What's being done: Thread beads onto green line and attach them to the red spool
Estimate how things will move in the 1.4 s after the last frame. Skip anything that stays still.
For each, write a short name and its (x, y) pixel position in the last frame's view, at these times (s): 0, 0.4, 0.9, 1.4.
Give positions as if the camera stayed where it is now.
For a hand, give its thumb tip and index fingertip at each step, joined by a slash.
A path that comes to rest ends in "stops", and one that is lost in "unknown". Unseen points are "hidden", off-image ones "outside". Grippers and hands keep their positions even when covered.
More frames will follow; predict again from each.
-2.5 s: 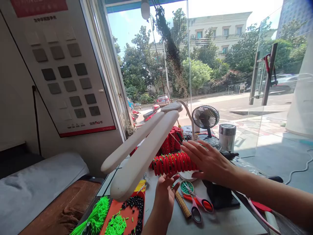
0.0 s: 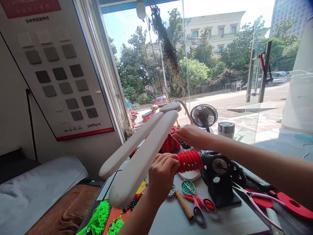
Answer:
left hand: (178, 164)/(184, 165) (182, 162)/(185, 164) (204, 189)/(208, 188) (202, 186)/(203, 190)
right hand: (172, 136)/(182, 142) (179, 142)/(194, 152) (197, 182)/(204, 194) (194, 144)/(196, 146)

